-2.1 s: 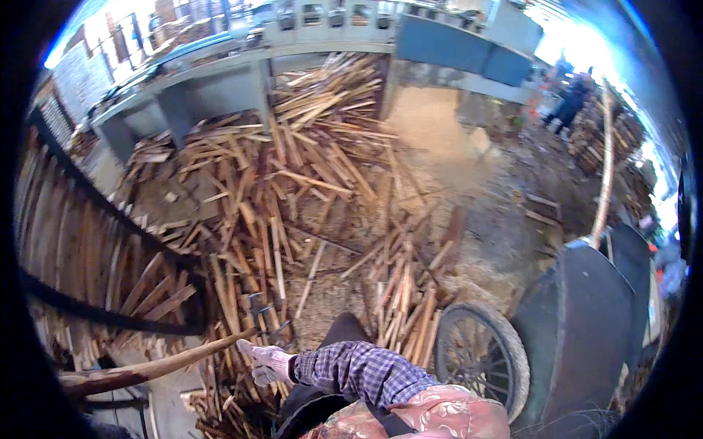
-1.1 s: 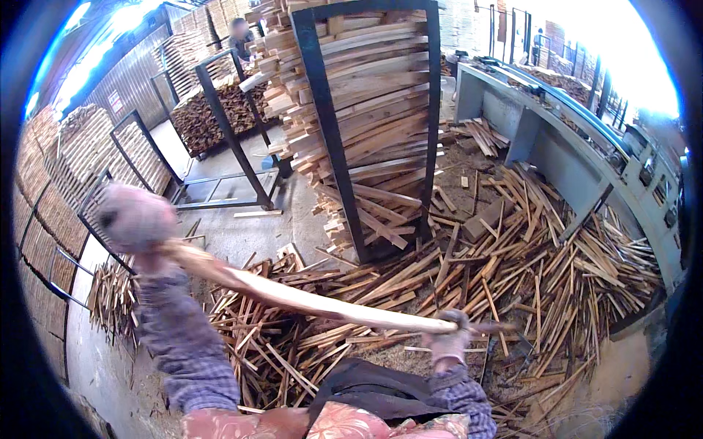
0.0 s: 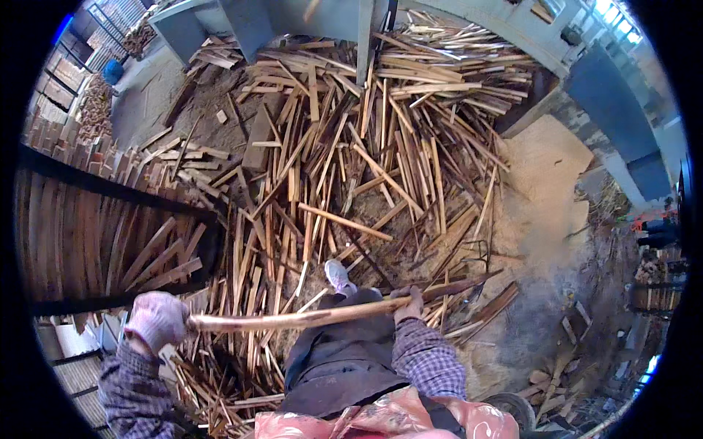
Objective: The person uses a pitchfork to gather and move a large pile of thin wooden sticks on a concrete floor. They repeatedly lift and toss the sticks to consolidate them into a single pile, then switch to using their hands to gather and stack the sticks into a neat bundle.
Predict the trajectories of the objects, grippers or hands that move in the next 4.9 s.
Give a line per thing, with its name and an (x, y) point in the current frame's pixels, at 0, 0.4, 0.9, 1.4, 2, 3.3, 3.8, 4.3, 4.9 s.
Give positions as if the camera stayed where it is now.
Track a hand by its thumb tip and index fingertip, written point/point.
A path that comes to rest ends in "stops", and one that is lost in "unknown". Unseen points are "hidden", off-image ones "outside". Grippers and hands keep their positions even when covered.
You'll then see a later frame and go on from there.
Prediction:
wooden-handled pitchfork: (368, 309) (352, 309) (400, 201) (470, 87) (480, 100) (458, 135) (471, 133) (461, 160) (464, 106)
pile of thin wooden sticks: (445, 93) (445, 93) (445, 93) (445, 93) (449, 53) (424, 66) (442, 59) (431, 69) (435, 56)
left hand: (186, 336)/(180, 324) (179, 361)/(176, 357) (272, 367)/(266, 363) (455, 165)/(442, 172) (483, 180)/(473, 191) (400, 296)/(379, 302) (380, 307)/(365, 312) (345, 345)/(336, 341) (384, 268)/(374, 272)
right hand: (417, 287)/(410, 291) (370, 286)/(366, 292) (383, 184)/(384, 190) (464, 68)/(475, 77) (472, 98)/(471, 105) (451, 130)/(451, 138) (468, 114)/(468, 124) (455, 137)/(458, 143) (458, 86)/(460, 91)

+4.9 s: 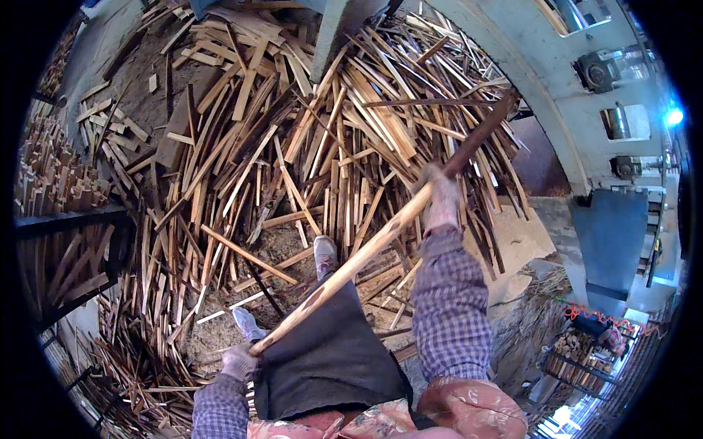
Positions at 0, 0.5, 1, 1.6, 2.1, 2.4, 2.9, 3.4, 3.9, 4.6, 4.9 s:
wooden-handled pitchfork: (421, 200) (455, 172) (379, 210) (368, 211) (381, 260) (353, 285) (371, 227) (310, 305) (313, 272) (313, 274) (256, 328)
pile of thin wooden sticks: (412, 110) (424, 112) (393, 132) (402, 134) (414, 149) (405, 171) (392, 142) (337, 174) (350, 165) (372, 198) (331, 246)
left hand: (261, 356)/(253, 352) (428, 312)/(421, 321) (354, 359)/(353, 367) (325, 359)/(326, 362) (337, 412)/(340, 408) outside/(301, 438) (305, 411)/(281, 405) (267, 413)/(257, 404) (243, 414)/(232, 409) (234, 418)/(220, 411) (188, 423)/(178, 414)
right hand: (426, 173)/(427, 174) (443, 154)/(440, 158) (373, 178)/(375, 186) (362, 194)/(360, 203) (376, 211)/(372, 215) (339, 259)/(340, 266) (361, 201)/(358, 210) (337, 241)/(338, 249) (292, 265)/(296, 266) (318, 231)/(319, 237) (239, 322)/(244, 323)

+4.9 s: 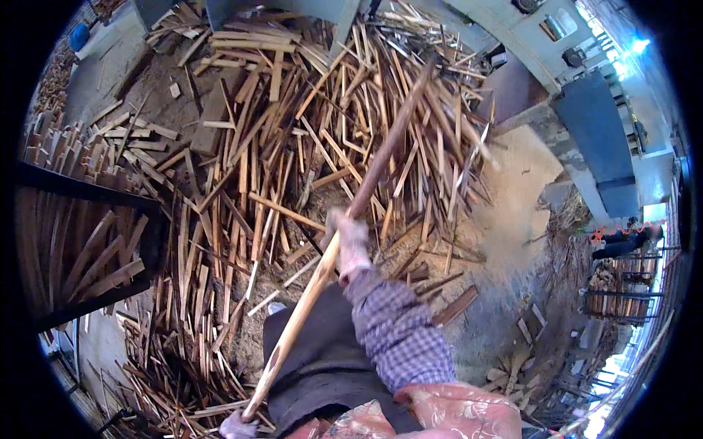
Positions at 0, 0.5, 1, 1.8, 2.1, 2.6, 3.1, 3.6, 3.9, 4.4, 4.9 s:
wooden-handled pitchfork: (343, 233) (369, 181) (437, 90) (406, 151) (410, 123) (387, 148) (374, 171) (391, 161) (383, 191) (341, 234) (381, 184)
pile of thin wooden sticks: (395, 137) (398, 100) (404, 77) (402, 97) (396, 87) (351, 114) (356, 108) (373, 123) (345, 152) (314, 156) (363, 138)
left hand: (258, 423)/(242, 415) (274, 366)/(262, 366) (439, 111)/(441, 119) (352, 302)/(368, 312) (383, 241)/(391, 253) (364, 275)/(369, 289) (312, 317)/(316, 328) (362, 273)/(354, 283) (362, 298)/(356, 306) (271, 387)/(278, 386) (324, 330)/(321, 333)
right hand: (331, 215)/(335, 220) (364, 153)/(367, 156) (430, 87)/(425, 94) (360, 203)/(357, 212) (400, 126)/(398, 131) (393, 133)/(391, 142) (374, 160)/(372, 167) (387, 150)/(384, 156) (385, 168)/(384, 173) (333, 228)/(333, 233) (385, 160)/(382, 167)

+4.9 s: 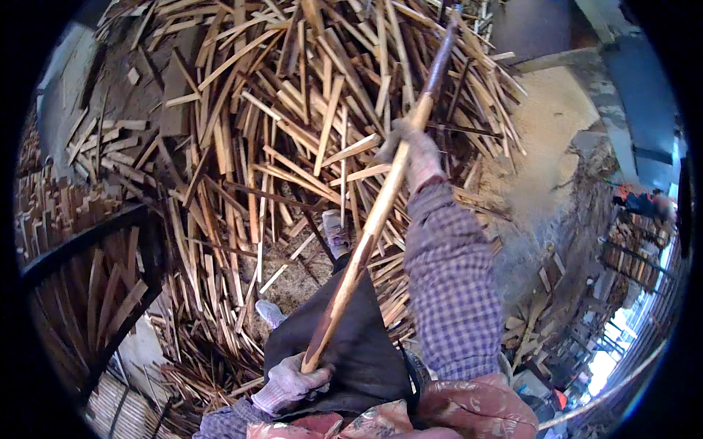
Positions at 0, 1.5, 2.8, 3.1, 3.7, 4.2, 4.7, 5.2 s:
wooden-handled pitchfork: (397, 170) (361, 264) (350, 230) (386, 173) (292, 361) (305, 299) (292, 390) (289, 396)
pile of thin wooden sticks: (362, 99) (316, 171) (283, 177) (314, 176) (236, 317) (264, 234) (225, 351) (236, 351)
left hand: (334, 372)/(331, 369) (263, 409)/(255, 401) (275, 366)/(270, 362) (359, 288)/(360, 301) (282, 420)/(290, 420) (267, 422)/(279, 415) outside/(290, 438) outside
right hand: (399, 124)/(396, 133) (384, 196)/(383, 202) (346, 214)/(376, 204) (368, 175)/(381, 179) (279, 352)/(279, 354) (273, 324)/(277, 320) (303, 344)/(306, 349) (305, 341)/(302, 338)

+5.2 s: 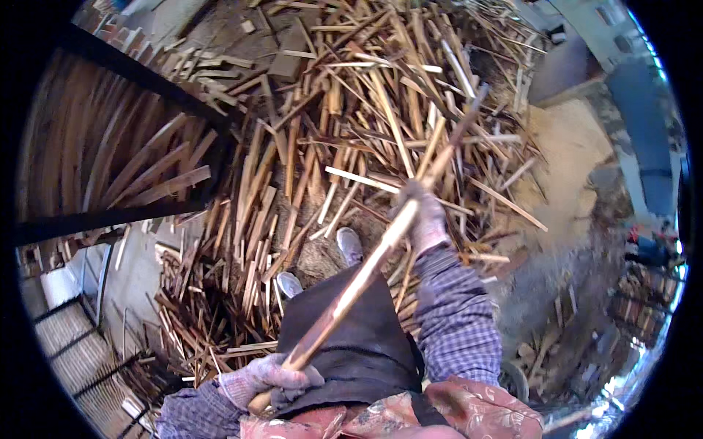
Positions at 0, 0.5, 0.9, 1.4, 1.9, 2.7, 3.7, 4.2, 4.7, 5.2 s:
wooden-handled pitchfork: (404, 217) (412, 200) (366, 264) (317, 320) (356, 272) (402, 171) (381, 212) (361, 240) (318, 285) (352, 229)
pile of thin wooden sticks: (401, 121) (388, 125) (387, 128) (368, 183) (383, 169) (382, 165) (390, 175) (396, 169) (361, 194) (364, 162)
left hand: (301, 383)/(315, 380) (328, 358)/(307, 353) (296, 388)/(288, 379) (231, 425)/(223, 417) (255, 385)/(250, 375) (377, 229)/(380, 233) (340, 308)/(343, 310) (320, 317)/(331, 324) (247, 399)/(254, 398) (285, 359)/(268, 350)
right hand: (415, 188)/(407, 194) (428, 154)/(427, 161) (402, 199)/(403, 203) (281, 323)/(290, 321) (344, 256)/(356, 250) (384, 194)/(390, 196) (337, 246)/(343, 245) (344, 238)/(345, 244) (274, 311)/(285, 306) (359, 197)/(361, 201)

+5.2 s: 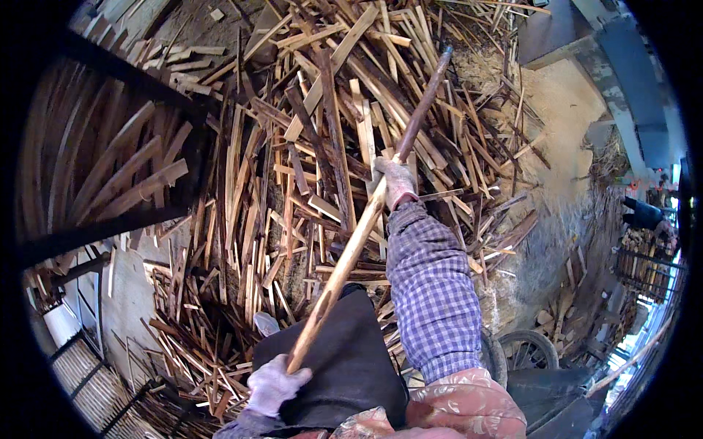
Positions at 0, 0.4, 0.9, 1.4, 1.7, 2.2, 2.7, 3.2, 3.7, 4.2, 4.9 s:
wooden-handled pitchfork: (377, 201) (344, 262) (310, 288) (336, 226) (333, 270) (275, 344) (319, 345) (319, 405) (282, 433) outside outside
pile of thin wooden sticks: (368, 132) (357, 153) (329, 178) (365, 161) (339, 171) (294, 276) (243, 267) stops
left hand: (313, 378)/(289, 368) (284, 405)/(266, 390) (232, 420)/(221, 409) (278, 363)/(261, 353) (287, 385)/(267, 369) outside/(182, 434) (216, 424)/(212, 417) outside outside outside outside
right hand: (377, 162)/(380, 168) (358, 199)/(360, 206) (281, 283)/(295, 279) (326, 213)/(333, 218) (332, 232)/(335, 237) (208, 396)/(212, 390) (251, 404)/(248, 398) outside/(265, 437) (260, 391)/(272, 400) (254, 362)/(270, 374) (280, 353)/(288, 358)

